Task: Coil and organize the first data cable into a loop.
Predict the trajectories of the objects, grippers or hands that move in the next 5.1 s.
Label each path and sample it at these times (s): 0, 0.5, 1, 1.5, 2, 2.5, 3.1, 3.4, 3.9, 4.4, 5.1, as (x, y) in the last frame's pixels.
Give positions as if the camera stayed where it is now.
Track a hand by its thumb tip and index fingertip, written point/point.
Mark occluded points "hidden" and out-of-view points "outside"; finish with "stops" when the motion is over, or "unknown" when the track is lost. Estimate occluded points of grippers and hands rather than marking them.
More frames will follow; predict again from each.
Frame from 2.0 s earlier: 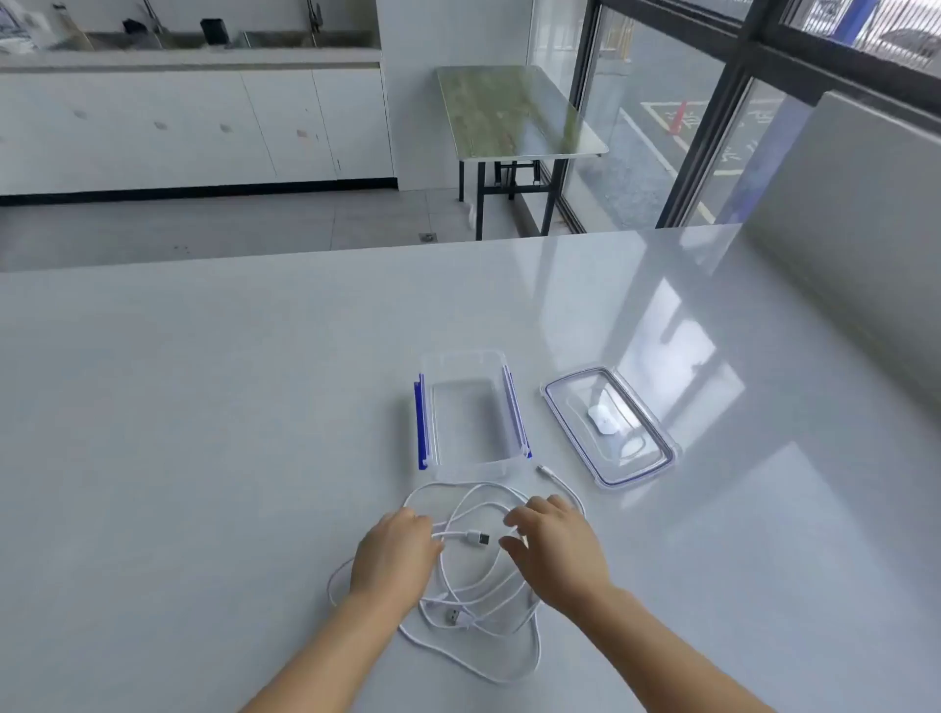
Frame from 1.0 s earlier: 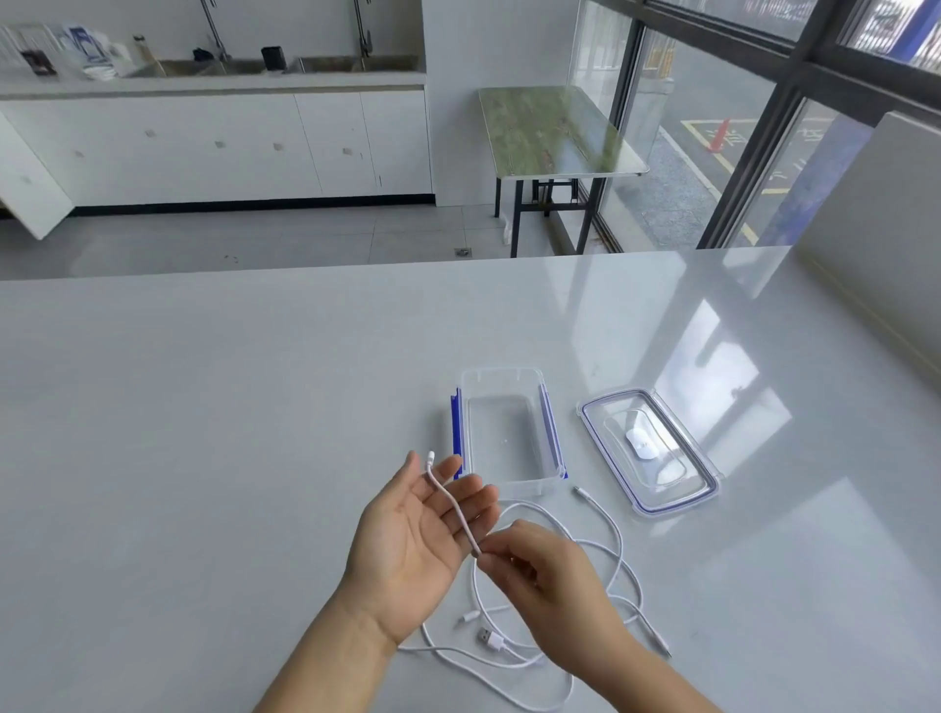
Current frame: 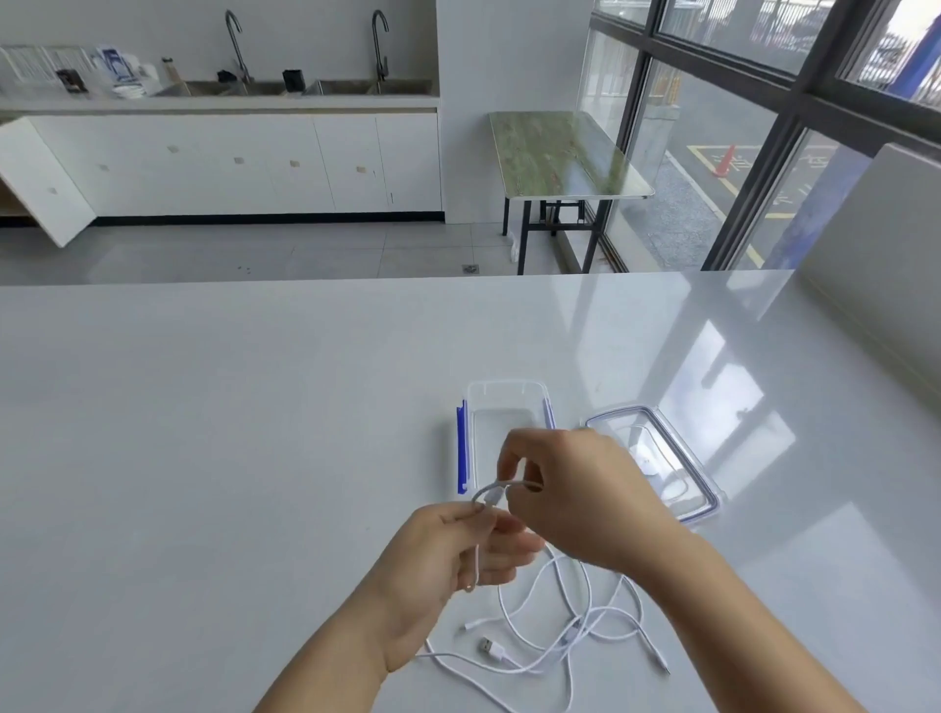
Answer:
white USB data cable: (485, 547) (460, 524) (495, 560) (479, 535) (452, 486) (513, 566) (448, 467) (479, 489) (523, 542) (488, 480) (513, 502)
left hand: (489, 515)/(518, 535) (356, 428)/(467, 432) (430, 452)/(549, 515) (404, 451)/(518, 472) (339, 394)/(467, 404) (486, 459)/(562, 548) (344, 388)/(475, 392) (383, 390)/(530, 422) (472, 461)/(568, 529) (411, 404)/(527, 417) (522, 451)/(541, 479)
right hand: (522, 486)/(503, 479) (492, 604)/(457, 567) (521, 495)/(529, 487) (524, 508)/(506, 494) (509, 622)/(490, 628) (495, 463)/(515, 465) (507, 587)/(486, 571) (529, 540)/(525, 544) (501, 447)/(484, 424) (525, 560)/(515, 557) (558, 487)/(563, 494)

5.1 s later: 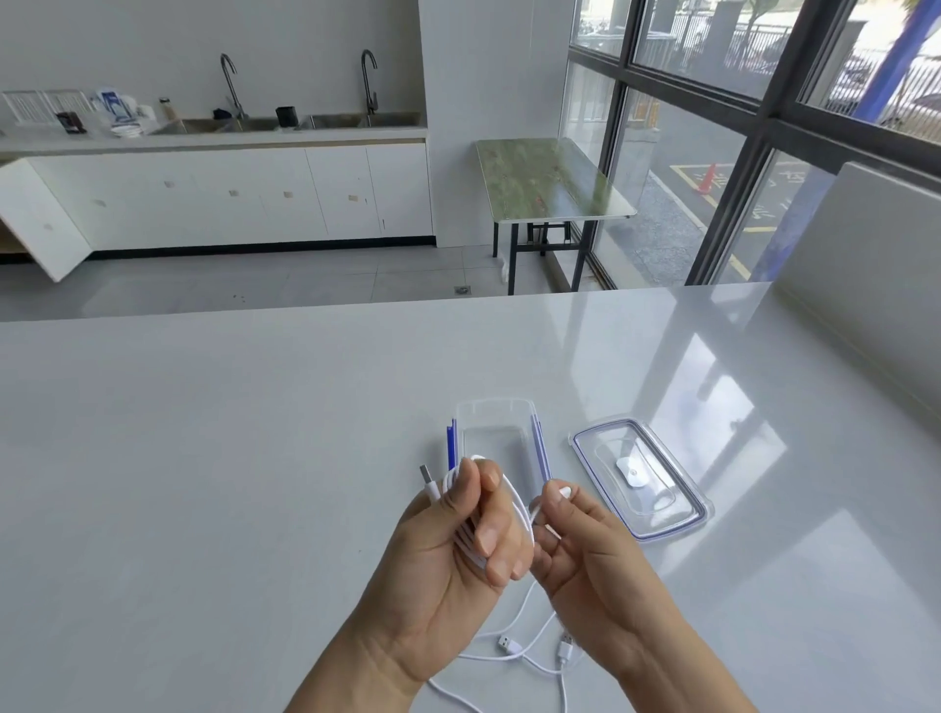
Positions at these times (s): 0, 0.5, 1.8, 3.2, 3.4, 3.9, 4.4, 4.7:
white USB data cable: (490, 512) (494, 540) (527, 497) (536, 497) (525, 491) (537, 505) (532, 544) (515, 496)
left hand: (493, 461)/(512, 488) (517, 487)/(523, 540) (504, 461)/(515, 485) (515, 475)/(523, 492) (504, 466)/(514, 483) (523, 470)/(528, 490) (520, 500)/(523, 522) (514, 482)/(527, 490)
right hand: (534, 497)/(541, 504) (511, 508)/(528, 512) (577, 519)/(570, 494) (590, 477)/(586, 462) (596, 482)/(603, 471) (581, 460)/(569, 459) (505, 487)/(501, 482) (537, 470)/(541, 474)

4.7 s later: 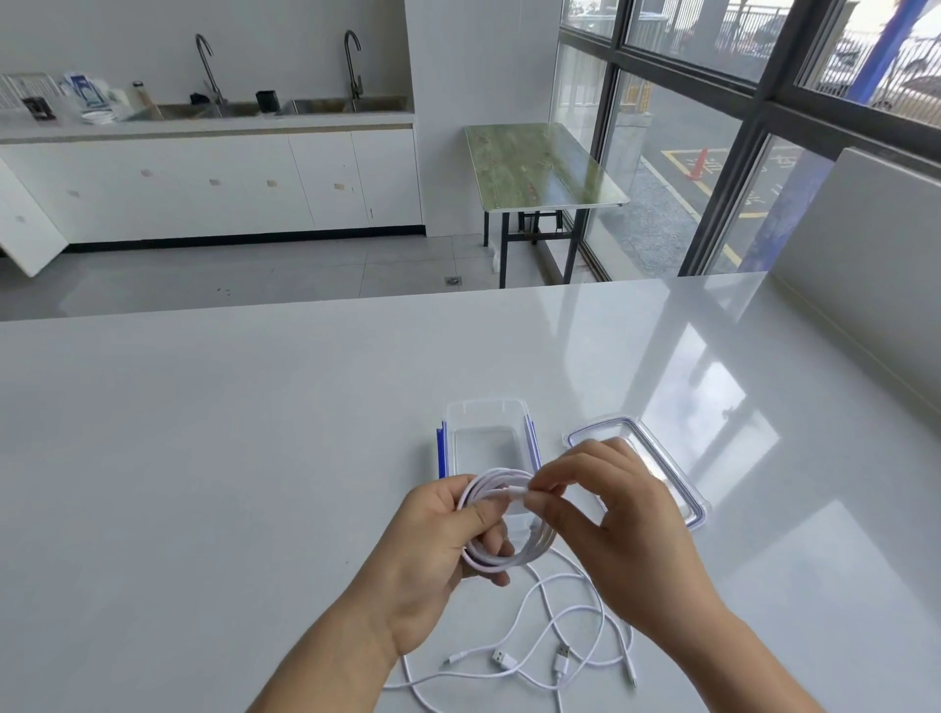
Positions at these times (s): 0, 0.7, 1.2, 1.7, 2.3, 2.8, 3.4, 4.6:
white USB data cable: (507, 519) (537, 539) (531, 527) (525, 515) (512, 514) (517, 521) (524, 515) (515, 516)
left hand: (506, 501)/(520, 510) (538, 508)/(544, 521) (520, 485)/(538, 510) (512, 474)/(531, 486) (497, 470)/(511, 501) (502, 477)/(521, 494) (488, 490)/(522, 470) (487, 500)/(509, 488)
right hand: (531, 494)/(535, 496) (560, 470)/(557, 469) (546, 480)/(541, 484) (557, 476)/(538, 507) (517, 528)/(517, 467) (535, 494)/(526, 486) (564, 473)/(554, 469) (538, 519)/(527, 488)

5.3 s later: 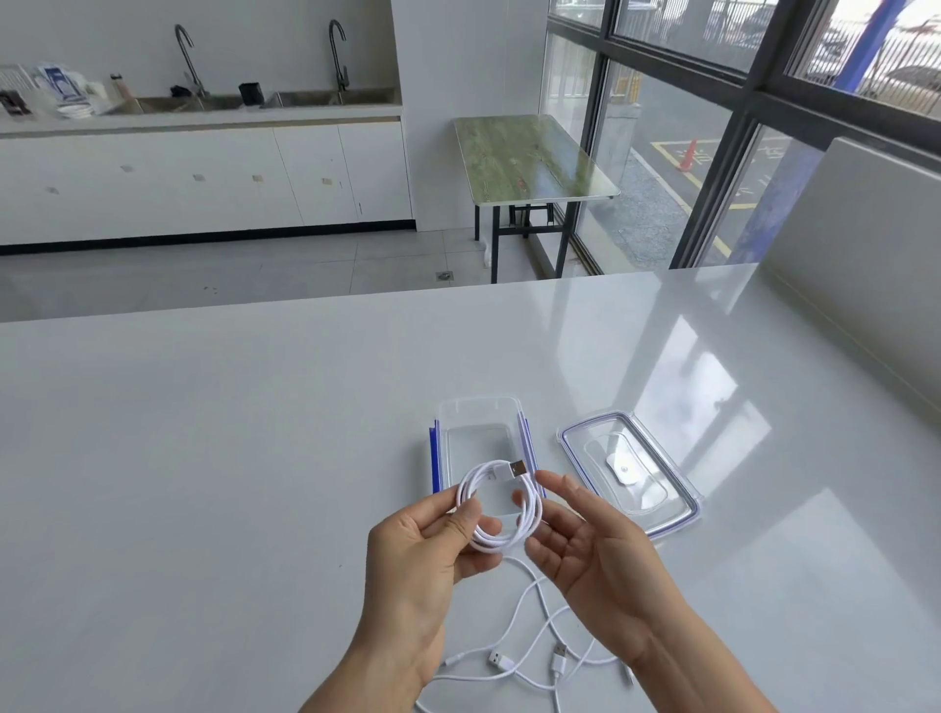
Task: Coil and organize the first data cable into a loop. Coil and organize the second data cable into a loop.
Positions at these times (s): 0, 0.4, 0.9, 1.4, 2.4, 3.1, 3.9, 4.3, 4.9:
white USB data cable: (498, 506) (477, 517) (395, 549) (305, 541) (312, 508) (321, 521) stops
white USB data cable: (563, 629) (563, 629) (563, 629) (563, 629) (563, 629) (563, 629) (485, 597) (445, 578) (405, 614)
left hand: (476, 506)/(486, 497) (460, 513)/(468, 500) (384, 552)/(389, 544) (303, 555)/(308, 556) (301, 535)/(303, 528) (450, 625)/(460, 608) (432, 544)/(475, 558) (430, 504)/(468, 492) (376, 461)/(424, 447)
right hand: (554, 485)/(528, 478) (510, 509)/(494, 512) (437, 536)/(416, 528) (356, 523)/(361, 537) (356, 493)/(352, 485) (538, 616)/(527, 606) (498, 572)/(501, 588) (487, 552)/(499, 579) (485, 626)/(488, 636)

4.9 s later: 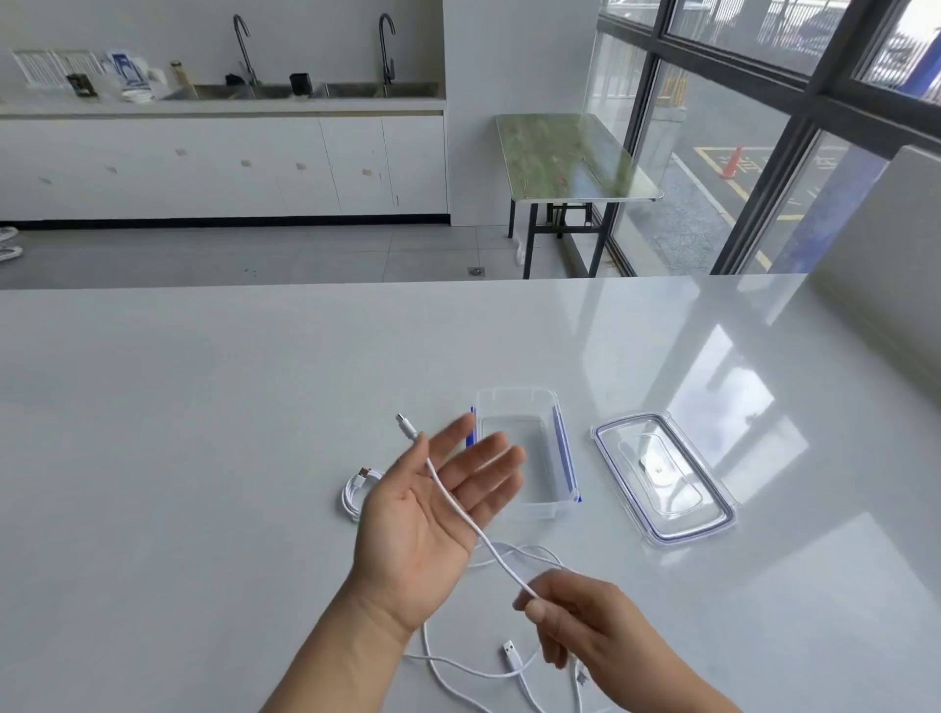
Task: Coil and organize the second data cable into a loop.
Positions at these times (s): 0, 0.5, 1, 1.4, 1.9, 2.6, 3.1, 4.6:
white USB data cable: (500, 559) (502, 514) (508, 521) (516, 494) (511, 507) (518, 552) (509, 531) (488, 506)
left hand: (430, 437)/(477, 427) (409, 381)/(464, 359) (528, 473)/(559, 495) (506, 451)/(553, 429) (516, 427)/(554, 441) (566, 482)/(602, 531) (523, 465)/(560, 484) (433, 390)/(475, 421)
right hand: (525, 604)/(525, 615) (552, 515)/(577, 531) (497, 411)/(528, 433) (529, 474)/(518, 482) (524, 517)/(502, 499) (569, 477)/(562, 483) (526, 471)/(530, 473) (552, 568)/(541, 550)

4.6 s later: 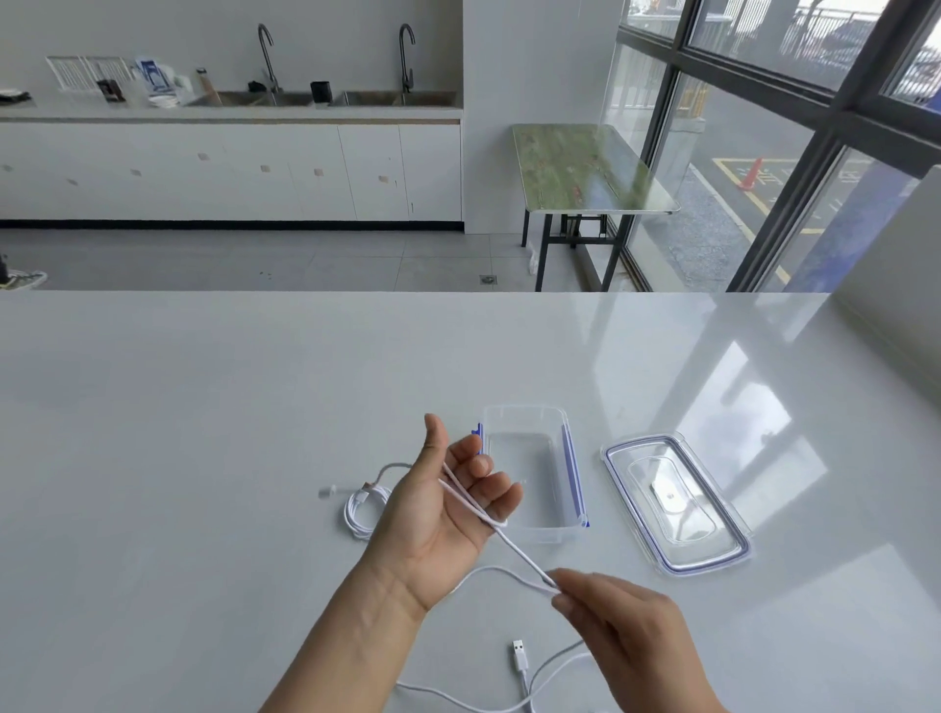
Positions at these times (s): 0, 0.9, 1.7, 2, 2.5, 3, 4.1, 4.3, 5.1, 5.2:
white USB data cable: (493, 526) (543, 528) (531, 562) (526, 553) (498, 571) (492, 540) (512, 543) (503, 517) (519, 580) (524, 579)
left hand: (438, 413)/(481, 447) (468, 509)/(476, 499) (515, 536)/(524, 547) (494, 462)/(539, 500) (485, 449)/(547, 476) (502, 476)/(547, 510) (511, 472)/(573, 506) (485, 452)/(550, 466) (553, 519)/(573, 560) (565, 531)/(571, 573)
right hand: (556, 605)/(546, 585) (633, 585)/(634, 602) (556, 505)/(531, 507) (536, 575)/(513, 591) (519, 621)/(510, 636) (521, 483)/(514, 497) (522, 504)/(515, 519) (502, 573)/(497, 566) (524, 484)/(553, 517) (518, 486)/(544, 516)

